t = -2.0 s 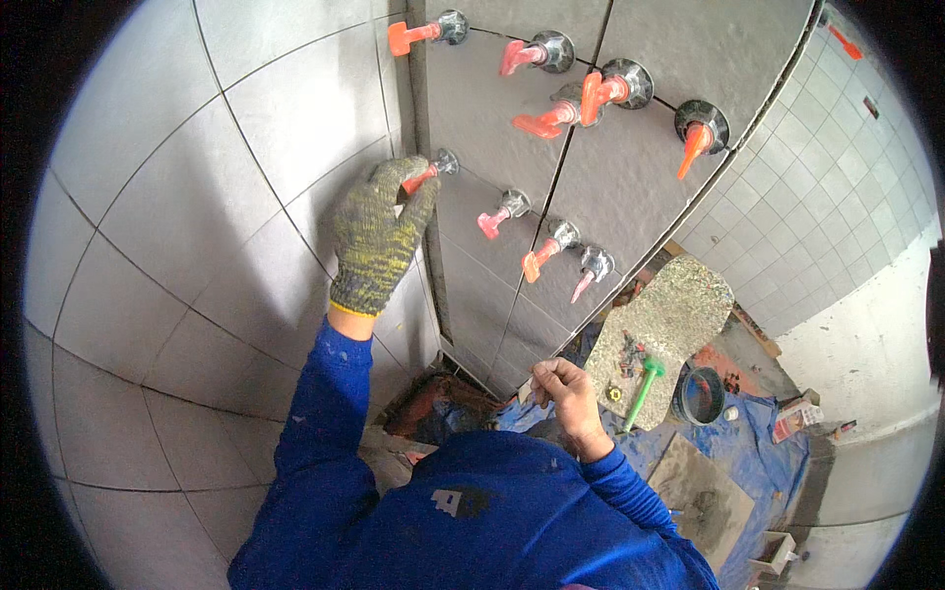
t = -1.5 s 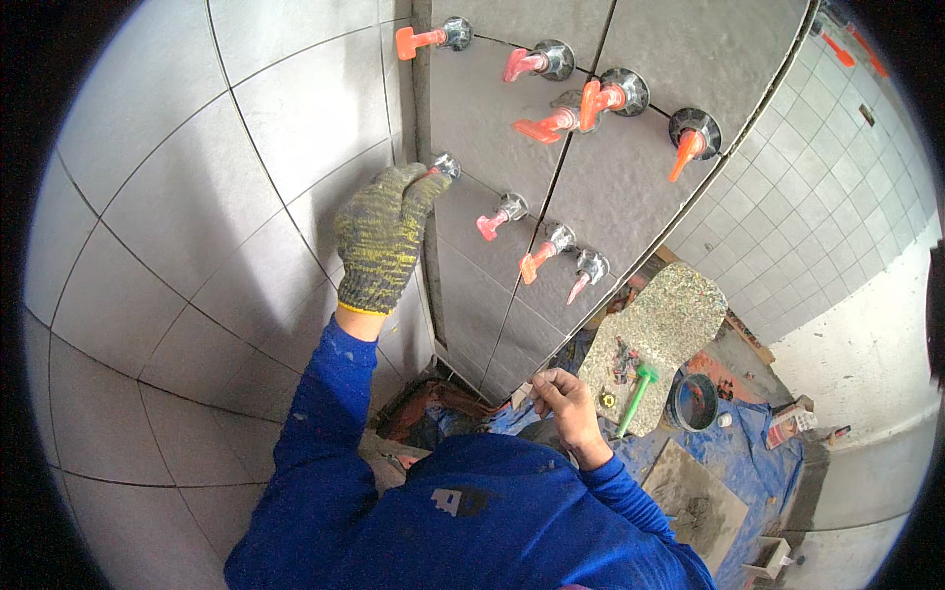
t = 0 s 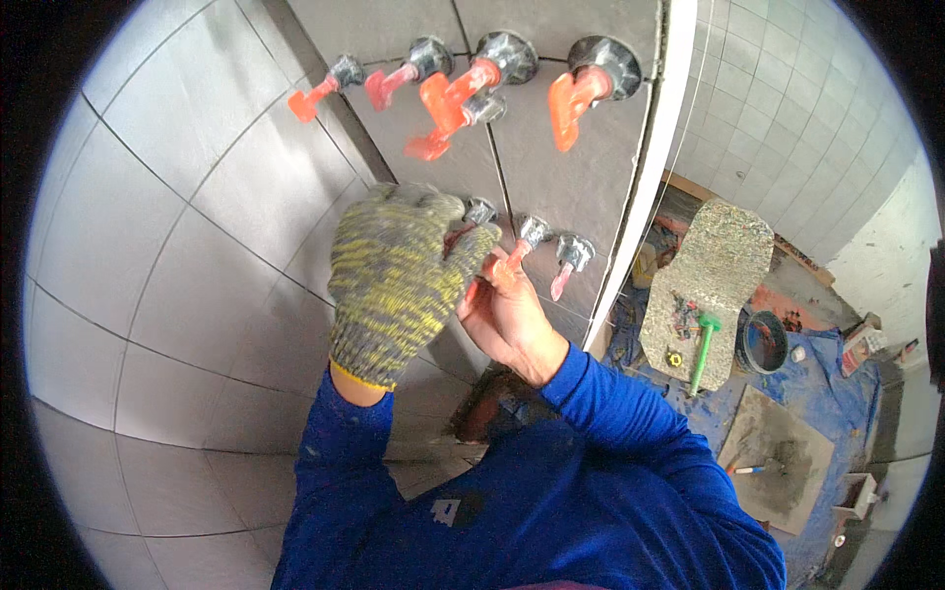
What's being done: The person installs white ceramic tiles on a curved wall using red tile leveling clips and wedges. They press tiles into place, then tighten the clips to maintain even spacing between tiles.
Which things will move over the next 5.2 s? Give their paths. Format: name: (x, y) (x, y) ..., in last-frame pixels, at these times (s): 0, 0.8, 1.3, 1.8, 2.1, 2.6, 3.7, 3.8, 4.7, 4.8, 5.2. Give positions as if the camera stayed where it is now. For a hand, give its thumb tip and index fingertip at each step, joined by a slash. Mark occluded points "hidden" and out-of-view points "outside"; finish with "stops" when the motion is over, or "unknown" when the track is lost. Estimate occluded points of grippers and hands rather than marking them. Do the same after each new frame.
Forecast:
orange tile leveling clip: (471, 296) hidden hidden hidden hidden hidden hidden hidden (553, 387) (550, 387) hidden
pink tile leveling clip: (471, 220) hidden hidden (469, 227) (477, 215) (471, 219) (473, 222) (473, 223) (532, 366) (536, 368) (486, 327)
left hand: (461, 242)/(453, 209) (456, 248)/(478, 210) (438, 239)/(456, 211) (435, 239)/(439, 209) (466, 241)/(465, 219) (475, 248)/(460, 215) (468, 255)/(458, 226) (467, 255)/(457, 225) (507, 359)/(519, 341) (487, 339)/(500, 315) (460, 256)/(503, 230)
right hand: (486, 253)/(460, 232) (450, 244)/(452, 251) (445, 243)/(439, 258) (479, 312)/(468, 317) (517, 343)/(513, 350) (529, 360)/(527, 362) (532, 369)/(528, 375) (531, 370)/(529, 376) (552, 317)/(522, 315) (536, 319)/(515, 319) (501, 258)/(479, 271)

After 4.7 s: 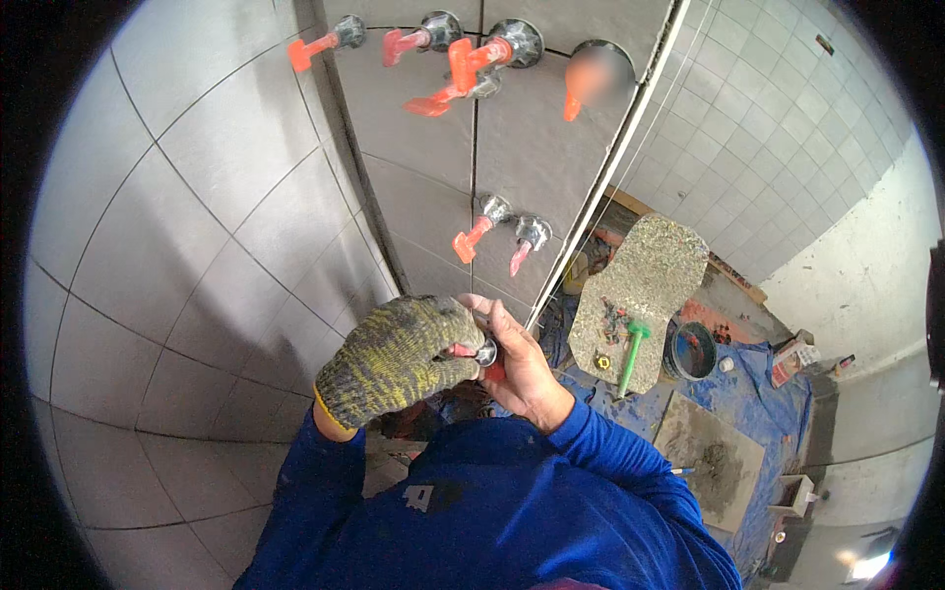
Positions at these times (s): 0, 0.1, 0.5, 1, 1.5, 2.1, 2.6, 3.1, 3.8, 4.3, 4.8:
pink tile leveling clip: (474, 351) (480, 352) (436, 305) (447, 298) (437, 325) (436, 315) (436, 332) (494, 365) (519, 368) stops
left hand: (453, 339)/(466, 322) (436, 317)/(450, 294) (416, 232)/(460, 211) (458, 231)/(487, 211) (430, 226)/(457, 192) (461, 260)/(484, 207) (444, 279)/(471, 240) (460, 244)/(477, 250) (471, 249)/(484, 250) (464, 255)/(474, 269) (495, 261)/(474, 267)
right hand: (497, 304)/(465, 301) (482, 303)/(460, 303) (459, 235)/(435, 247) (463, 232)/(447, 249) (462, 257)/(440, 265) (463, 256)/(451, 265) (460, 269)/(443, 287) (510, 307)/(495, 324) (539, 306)/(520, 320) (534, 305)/(517, 322) (523, 308)/(507, 322)

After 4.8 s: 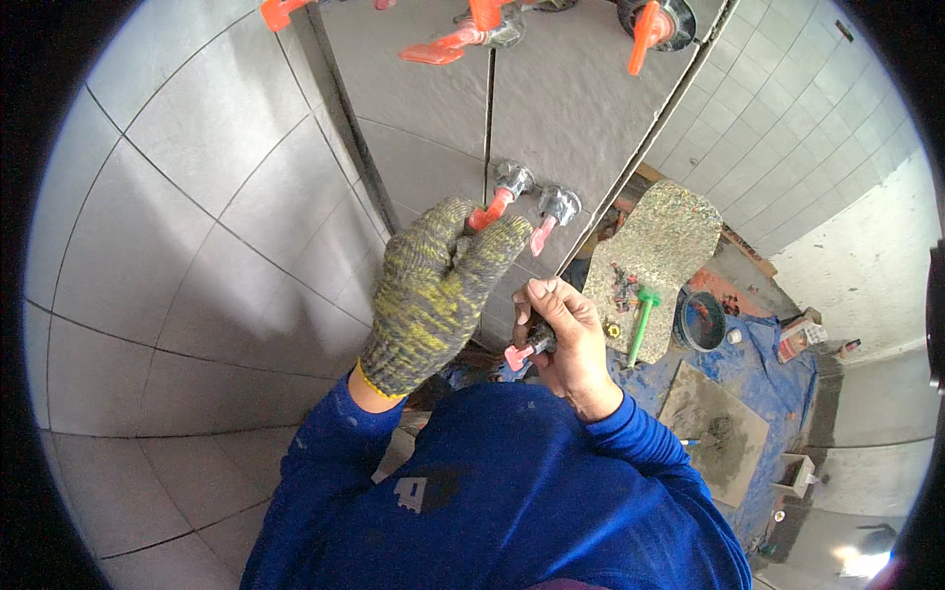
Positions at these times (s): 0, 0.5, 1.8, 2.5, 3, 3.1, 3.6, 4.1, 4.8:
pink tile leveling clip: (527, 351) (530, 347) (532, 351) (530, 353) (531, 352) (533, 350) (539, 351) (548, 346) (517, 308)
left hand: (510, 234)/(486, 241) (493, 246)/(500, 186) (478, 218)/(516, 208) (503, 218)/(498, 232) (495, 232)/(503, 198) (493, 228)/(509, 203) (441, 192)/(501, 190) (451, 173)/(489, 203) (485, 247)/(481, 205)
right hand: (539, 283)/(521, 298) (540, 284)/(527, 300) (541, 294)/(530, 306) (536, 294)/(528, 307) (537, 293)/(529, 307) (536, 294)/(528, 307) (547, 295)/(541, 310) (560, 288)/(550, 305) (531, 222)/(512, 244)

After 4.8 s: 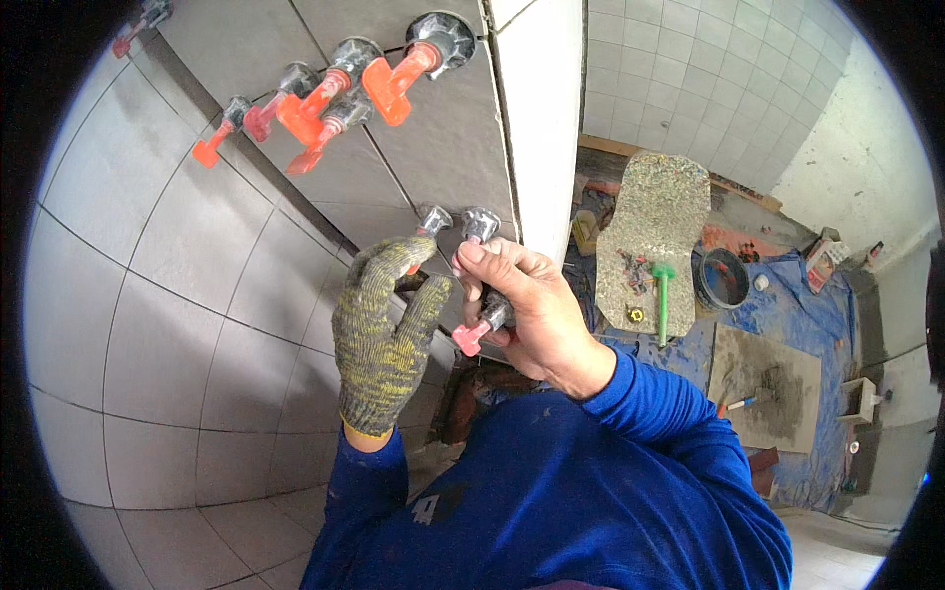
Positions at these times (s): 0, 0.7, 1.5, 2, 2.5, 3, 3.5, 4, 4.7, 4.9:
pink tile leveling clip: (481, 327) (500, 338) (546, 353) (559, 346) (763, 316) hidden hidden hidden hidden hidden
orange tile leveling clip: (425, 235) (438, 236) (446, 233) (440, 242) (392, 248) (388, 244) (431, 234) (433, 240) (452, 230) (451, 233)
left hand: (440, 282)/(424, 247) (456, 249)/(422, 221) (469, 230)/(434, 210) (467, 227)/(435, 213) (426, 255)/(383, 229) (409, 264)/(367, 236) (443, 274)/(407, 240) (456, 262)/(418, 230) (480, 239)/(454, 222) (477, 241)/(451, 225)
right hand: (470, 248)/(462, 272) (491, 254)/(489, 287) (540, 280)/(535, 309) (554, 280)/(555, 305) (785, 285)/(786, 281) (813, 303)/(833, 322) (593, 304)/(600, 284) (477, 239)/(449, 211) (465, 223)/(435, 210) (459, 221)/(433, 210)

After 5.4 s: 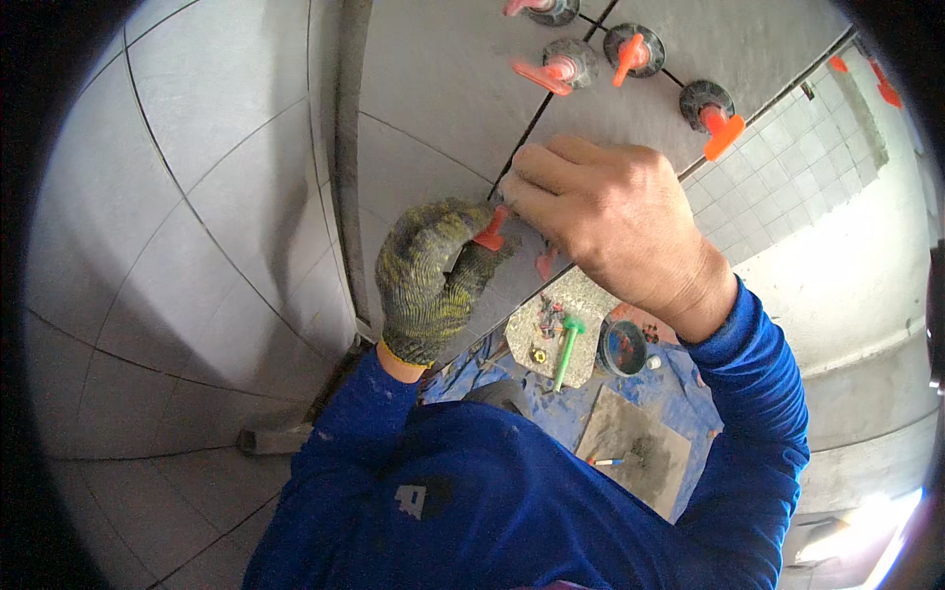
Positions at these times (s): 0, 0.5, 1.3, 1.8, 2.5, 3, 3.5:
orange tile leveling clip: (498, 223) (503, 222) (500, 229) (507, 211) (483, 207) (465, 204) (470, 183)
left hand: (501, 245)/(489, 211) (506, 253)/(488, 220) (470, 259)/(498, 238) (487, 256)/(507, 227) (468, 329)/(486, 316) (502, 306)/(493, 249) (488, 253)/(503, 209)
right hand: (548, 224)/(542, 200) (532, 227)/(524, 199) (531, 237)/(525, 207) (578, 229)/(563, 191) (580, 330)/(586, 316) (539, 270)/(565, 246) (541, 290)/(572, 264)

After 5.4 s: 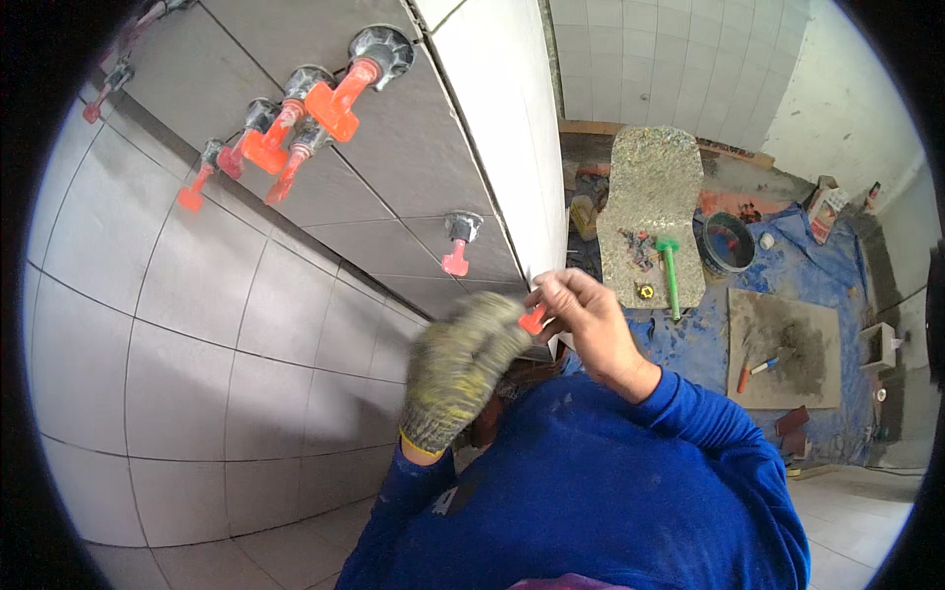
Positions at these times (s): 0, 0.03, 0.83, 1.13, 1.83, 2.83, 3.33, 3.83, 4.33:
orange tile leveling clip: (534, 316) (540, 310) (562, 284) (577, 294) (620, 317) (664, 307) (702, 309) (895, 283) (894, 235)
pink tile leveling clip: (459, 243) (459, 243) (456, 231) (459, 227) (600, 315) (667, 325) (702, 326) hidden hidden
left hand: (513, 343)/(514, 325) (491, 326)/(491, 311) (435, 243)/(458, 254) (442, 242)/(455, 282) (600, 333)/(584, 320) (398, 213)/(342, 215) (453, 174)/(367, 160) (444, 278)/(415, 270) (464, 312)/(435, 293)
right hand: (538, 293)/(529, 289) (549, 283)/(536, 284) (572, 253)/(558, 261) (590, 260)/(575, 268) (594, 282)/(592, 293) (656, 284)/(649, 292) (701, 289)/(696, 296) (907, 271)/(908, 262) (877, 213)/(896, 221)

